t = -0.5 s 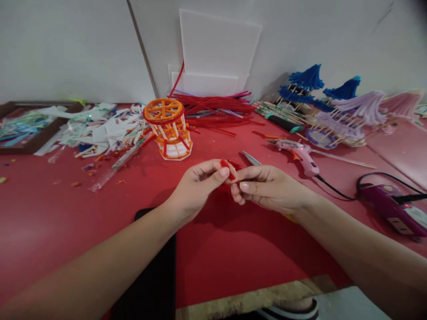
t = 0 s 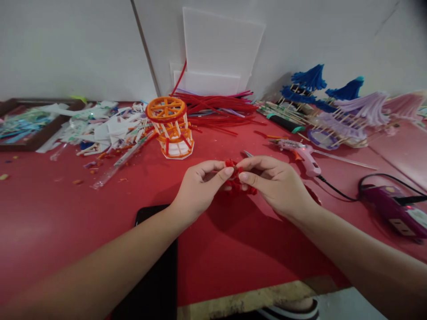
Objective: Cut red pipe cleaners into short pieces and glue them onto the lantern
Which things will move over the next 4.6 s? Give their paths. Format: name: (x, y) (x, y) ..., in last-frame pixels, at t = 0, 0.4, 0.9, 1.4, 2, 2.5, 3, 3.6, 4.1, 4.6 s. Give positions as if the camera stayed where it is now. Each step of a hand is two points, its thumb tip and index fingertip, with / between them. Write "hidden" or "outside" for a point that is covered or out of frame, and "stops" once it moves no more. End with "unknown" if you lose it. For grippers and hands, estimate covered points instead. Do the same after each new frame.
left hand: (239, 168)/(235, 173) (245, 173)/(237, 177) (242, 171)/(234, 180) (246, 175)/(235, 184) (243, 173)/(233, 185) (245, 174)/(236, 184) (244, 174)/(233, 183) (242, 172)/(239, 180) (241, 170)/(236, 181) (239, 168)/(232, 175)
right hand: (237, 175)/(238, 169) (240, 175)/(238, 174) (238, 183)/(231, 171) (238, 186)/(233, 171) (237, 185)/(232, 170) (236, 184)/(229, 171) (239, 181)/(243, 182) (235, 180)/(243, 192) (237, 182)/(237, 185) (238, 184)/(233, 187)

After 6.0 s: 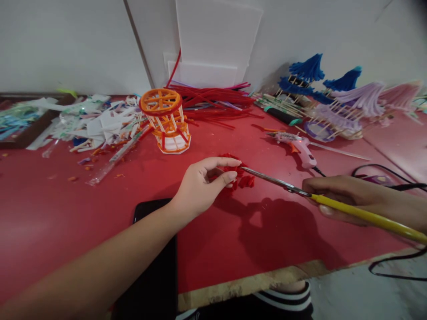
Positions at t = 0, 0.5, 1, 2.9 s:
bundle of red pipe cleaners: (236, 172) (235, 172) (238, 176) (239, 181)
scissors with yellow and red handles: hidden (307, 195) (303, 197) (304, 205)
left hand: (240, 174)/(240, 164) (244, 178)/(244, 162) (245, 181)/(239, 154) (249, 190)/(252, 177)

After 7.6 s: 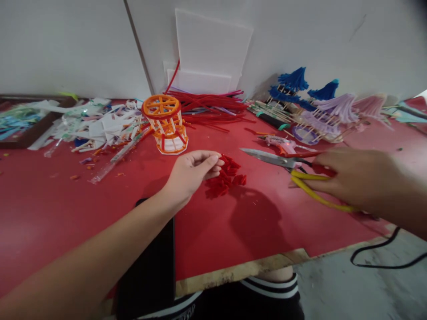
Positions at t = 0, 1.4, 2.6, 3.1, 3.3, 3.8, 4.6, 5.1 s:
scissors with yellow and red handles: (297, 166) (269, 168) stops
pink hot glue gun: (286, 146) (286, 146) (286, 146) (286, 146) (286, 146) (293, 133) (312, 99) (291, 118)
orange and white lantern: (166, 124) (166, 124) (166, 124) (166, 124) (166, 124) (166, 124) (173, 125) (179, 116)
pile of cut red pipe cleaner pieces: (225, 179) (208, 171) (218, 171) (222, 170) (220, 176) stops
left hand: (221, 155)/(219, 156) (193, 171)/(183, 158) (215, 158)/(212, 145) (216, 177)/(222, 157) (214, 169)/(214, 153) (163, 156)/(141, 131) (175, 147)/(160, 133) (179, 134)/(165, 130)
right hand: (291, 170)/(313, 174) (211, 167)/(204, 161) (223, 179)/(216, 164) (226, 151)/(218, 152) (262, 136)/(258, 138) unknown

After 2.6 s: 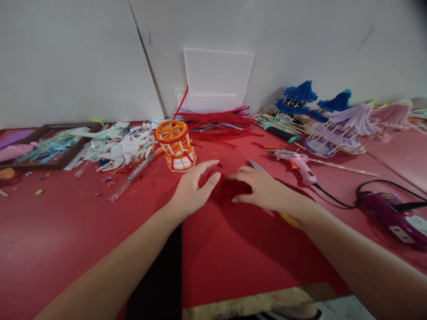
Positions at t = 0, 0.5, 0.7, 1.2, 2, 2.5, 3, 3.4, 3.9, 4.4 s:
pink hot glue gun: (297, 162) (297, 162) (297, 162) (301, 153) (313, 130) (295, 145) (278, 174) (266, 195) (267, 197) (272, 195)
orange and white lantern: (176, 147) (176, 147) (176, 147) (176, 147) (183, 146) (187, 142) (197, 149) (201, 152) stops
left hand: (222, 177)/(220, 162) (224, 195)/(230, 174) (221, 190)/(221, 174) (174, 173)/(155, 151) (185, 165)/(172, 152) (188, 156)/(175, 152) (199, 171)/(183, 163) (204, 176)/(193, 167) (207, 178)/(193, 161) (208, 179)/(191, 165)
right hand: (232, 196)/(225, 181) (233, 170)/(226, 170) (271, 152)/(267, 153) unknown

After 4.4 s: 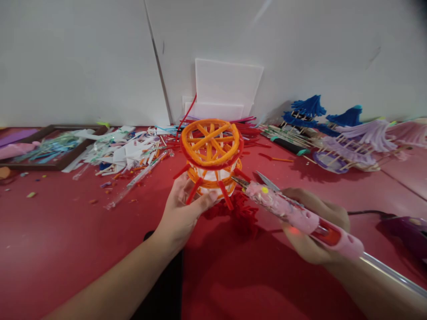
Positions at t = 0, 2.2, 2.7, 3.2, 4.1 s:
pink hot glue gun: (298, 217) (302, 216) (296, 210) (295, 217) (293, 230)
orange and white lantern: (211, 161) (207, 159) (210, 159) (210, 159) (203, 162)
left hand: (218, 191)/(199, 174) (216, 191)/(197, 174) (218, 195)/(200, 176) (219, 195)/(200, 177) (225, 197)/(218, 185)

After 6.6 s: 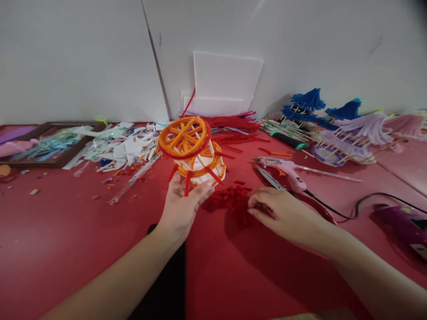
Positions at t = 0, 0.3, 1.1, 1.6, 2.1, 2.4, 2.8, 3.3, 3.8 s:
orange and white lantern: (193, 153) (197, 152) (230, 159) (235, 160) (237, 163) (239, 164) (208, 153) (210, 154) (222, 156)
short red pipe cleaner piece: (250, 207) (252, 200) (248, 193) (249, 193) (248, 195) (248, 195) (228, 172) (229, 170) (243, 182)
short red pipe cleaner piece: hidden hidden hidden hidden hidden hidden hidden (243, 205) (260, 198)
left hand: (212, 180)/(195, 167) (216, 181)/(198, 168) (231, 193)/(217, 176) (234, 201)/(217, 175) (234, 200)/(217, 179) (234, 200)/(217, 178) (220, 184)/(201, 167) (220, 184)/(201, 169) (226, 190)/(207, 173)
right hand: (251, 208)/(251, 212) (255, 198)/(254, 200) (253, 199)/(261, 194) (252, 198)/(264, 196) (250, 200)/(261, 194) (249, 199)/(260, 194) (253, 193)/(253, 192) (250, 209)/(241, 213) (265, 198)/(260, 196)

